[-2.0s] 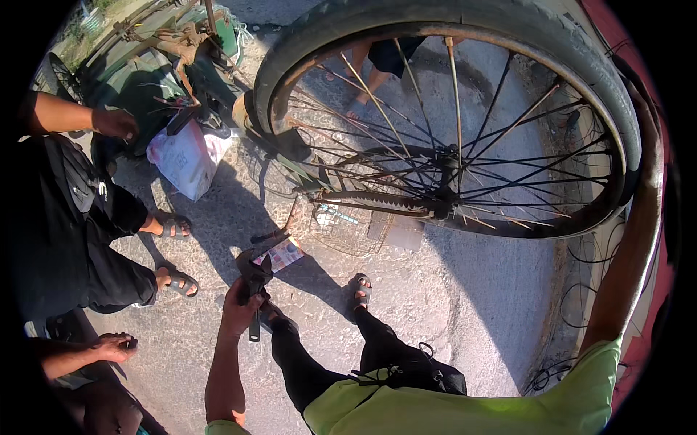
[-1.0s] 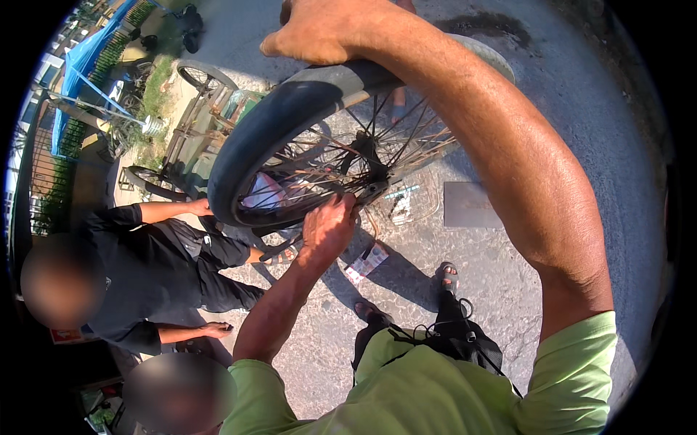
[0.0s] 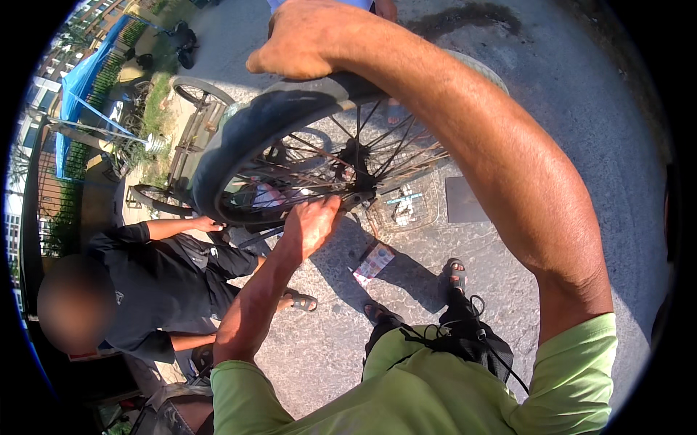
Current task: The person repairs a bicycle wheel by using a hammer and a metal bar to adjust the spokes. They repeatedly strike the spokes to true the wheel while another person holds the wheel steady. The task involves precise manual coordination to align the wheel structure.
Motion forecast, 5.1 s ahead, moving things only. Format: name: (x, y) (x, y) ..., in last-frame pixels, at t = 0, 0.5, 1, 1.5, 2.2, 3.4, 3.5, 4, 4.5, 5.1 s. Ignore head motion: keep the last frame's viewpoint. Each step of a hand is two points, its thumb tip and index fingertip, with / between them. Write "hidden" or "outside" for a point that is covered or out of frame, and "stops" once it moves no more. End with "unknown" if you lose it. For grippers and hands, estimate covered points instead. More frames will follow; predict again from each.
spoked front bicycle wheel: (348, 154) (351, 149) (349, 145) (358, 138) (351, 153) (367, 210) (362, 204) (351, 193) stops
adjustable wrench: (264, 235) (274, 226) (305, 235) (357, 227) (403, 243) (339, 218) (340, 218) (346, 222) stops
left hand: (332, 210)/(333, 207) (346, 212)/(338, 203) (350, 220)/(339, 216) (363, 235)/(358, 241) (426, 245)/(435, 253) (351, 205)/(355, 207) (352, 204)/(357, 205) (359, 205)/(362, 209) stops
right hand: (274, 67)/(288, 55) (286, 57)/(298, 50) (349, 50)/(370, 48) (371, 39)/(385, 38) (433, 55)/(436, 62) (441, 133)/(404, 72) (434, 126)/(404, 64) (439, 110)/(405, 49) (440, 113)/(410, 69) (441, 115)/(408, 77)

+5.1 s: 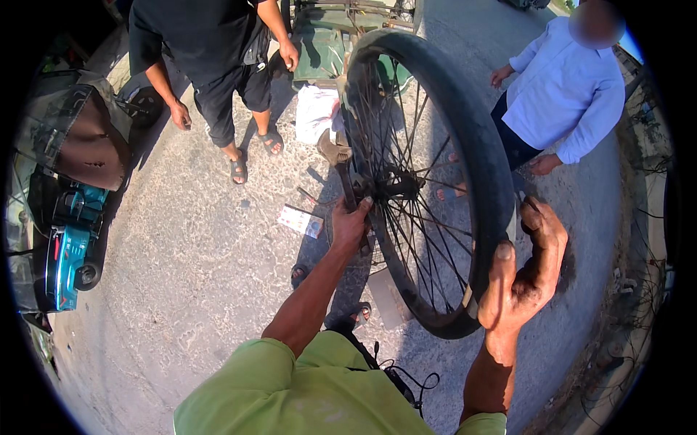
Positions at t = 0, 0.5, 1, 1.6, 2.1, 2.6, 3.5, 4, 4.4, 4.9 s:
spoked front bicycle wheel: (419, 183) (419, 180) (420, 179) (421, 178) (419, 181) (422, 190) (420, 196) (399, 178) (396, 178) (414, 185)
adjustable wrench: (347, 185) (348, 182) (349, 184) (351, 186) (343, 203) (350, 244) (351, 227) (288, 262) (376, 188) (377, 188)
left hand: (369, 195)/(365, 196) (370, 193)/(365, 191) (371, 195)/(365, 194) (371, 196)/(365, 194) (352, 217)/(352, 224) (356, 266)/(357, 269) (349, 266)/(342, 259) (277, 274)/(275, 264) (368, 205)/(369, 178) (375, 205)/(378, 188)
right hand: (505, 243)/(526, 210) (508, 239)/(527, 208) (508, 236)/(523, 207) (508, 238)/(526, 208) (508, 237)/(522, 208) (501, 247)/(519, 207) (484, 233)/(509, 194) (505, 211)/(527, 174) (495, 206)/(518, 170) (497, 195)/(517, 159)

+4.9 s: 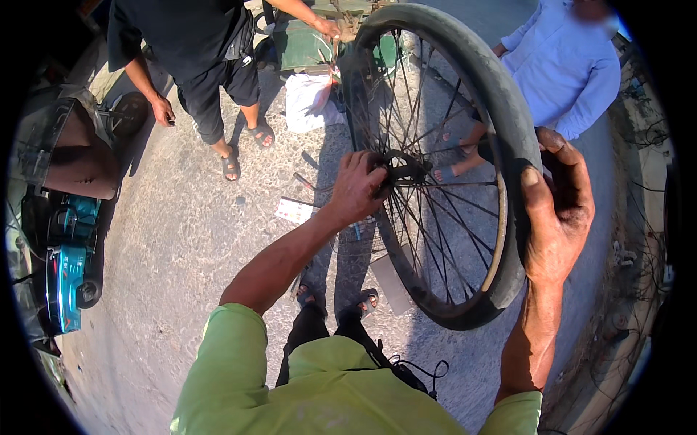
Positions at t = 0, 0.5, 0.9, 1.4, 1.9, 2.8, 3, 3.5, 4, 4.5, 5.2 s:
spoked front bicycle wheel: (433, 166) (430, 166) (389, 169) stops
adjustable wrench: (376, 174) (304, 280) (304, 280) (304, 280) (304, 280) hidden hidden hidden hidden hidden hidden
left hand: (383, 191)/(385, 173) (303, 277)/(294, 265) (276, 367)/(273, 369) (270, 302)/(269, 302) (358, 338)/(356, 337) (408, 285)/(406, 288) (413, 272)/(410, 275) (433, 222)/(430, 228) (415, 125)/(412, 132) (412, 58)/(410, 64) outside/(377, 3)
right hand: (527, 173)/(542, 136) (508, 190)/(526, 152) (476, 258)/(474, 250) (466, 346)/(467, 348) (507, 338)/(506, 338) (513, 191)/(510, 188) (507, 162)/(504, 160) (477, 98)/(474, 99) (487, 79)/(485, 80) (496, 76)/(495, 78) (483, 39)/(483, 41)

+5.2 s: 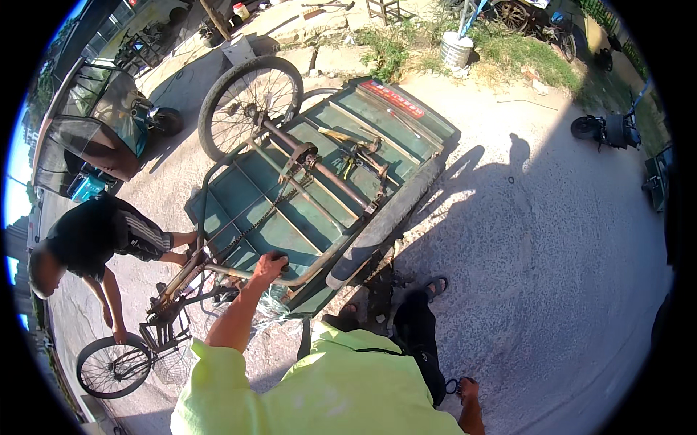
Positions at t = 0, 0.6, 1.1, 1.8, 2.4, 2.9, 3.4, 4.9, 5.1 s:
claw hammer with pale wooden handle: (348, 138) (348, 138) (348, 138) (348, 138) (348, 138) (349, 141) (351, 142) (424, 368) (408, 414)
short metal bar: hidden (372, 134) (372, 134) (372, 134) (372, 134) (372, 134) (372, 134) (403, 161) (364, 189)
left hand: (286, 258)/(286, 257) (345, 185)/(340, 188) (365, 177)/(359, 182) (349, 174)/(346, 183) (356, 167)/(350, 171) (359, 148)/(358, 148) (361, 142)/(361, 143) (433, 360)/(421, 362) (408, 406)/(400, 405)
right hand: (461, 377)/(460, 375) (543, 284)/(541, 284) (563, 319)/(561, 319) (583, 261)/(580, 267) (581, 254)/(577, 259) (581, 259)/(577, 264) (560, 232)/(558, 237) (460, 194)/(449, 182) (409, 270)/(392, 259)

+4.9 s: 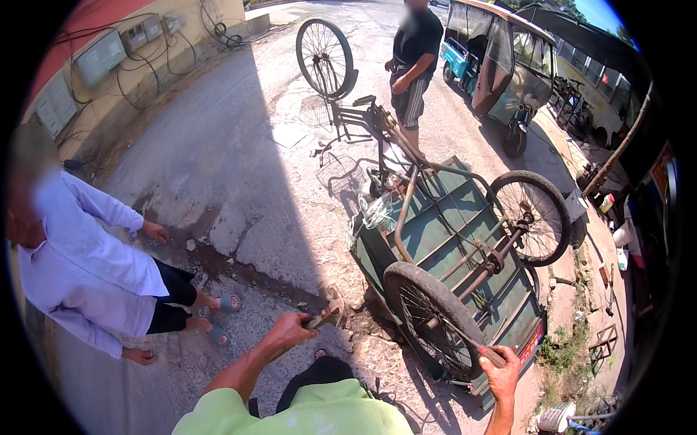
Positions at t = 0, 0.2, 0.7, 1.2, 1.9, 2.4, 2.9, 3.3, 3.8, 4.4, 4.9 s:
claw hammer with pale wooden handle: (310, 324) (274, 305) (226, 287) (205, 226) (192, 170) (217, 128) (240, 98) (255, 80) (290, 72) (341, 65) (363, 77)
short metal bar: (479, 348) (464, 312) (398, 225) (372, 163) (339, 152) (315, 129) (293, 109) (291, 96) (318, 104) (291, 106) (284, 106)
left hand: (317, 334)/(314, 325) (274, 299)/(274, 293) (226, 266)/(225, 267) (215, 253)/(213, 260) (195, 153)/(194, 157) unknown
right hand: (481, 361)/(489, 353) (439, 306)/(448, 294) (339, 163)/(343, 166) (303, 93)/(308, 95) (287, 76)/(291, 77) (275, 60)/(280, 59) (273, 44)/(279, 41) (294, 40)/(299, 38) (317, 37)/(320, 36) (318, 41)/(319, 38) (319, 42)/(316, 40)

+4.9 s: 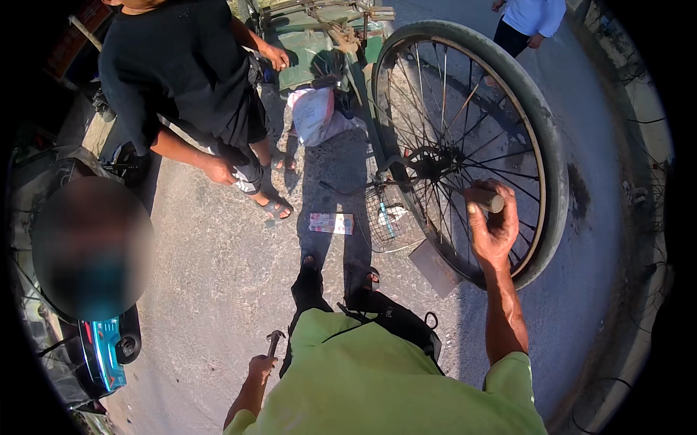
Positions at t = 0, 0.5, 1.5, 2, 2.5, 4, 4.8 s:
claw hammer with pale wooden handle: (270, 353) (214, 297) (229, 296) (269, 256) (367, 153) (379, 141) (388, 165)
short metal bar: (479, 198) (461, 206) (464, 205) (457, 164) (445, 161) (440, 159) (448, 167)
left hand: (274, 361)/(272, 365) (219, 301)/(217, 305) (231, 307)/(224, 309) (267, 270)/(262, 272) (362, 167)/(366, 172) (378, 153)/(382, 160) (383, 177)/(389, 179)
right hand: (467, 207)/(486, 186) (450, 207)/(468, 195) (449, 203)/(471, 193) (445, 171)/(454, 162) (436, 175)/(440, 159) (431, 174)/(438, 160) (432, 182)/(439, 158)

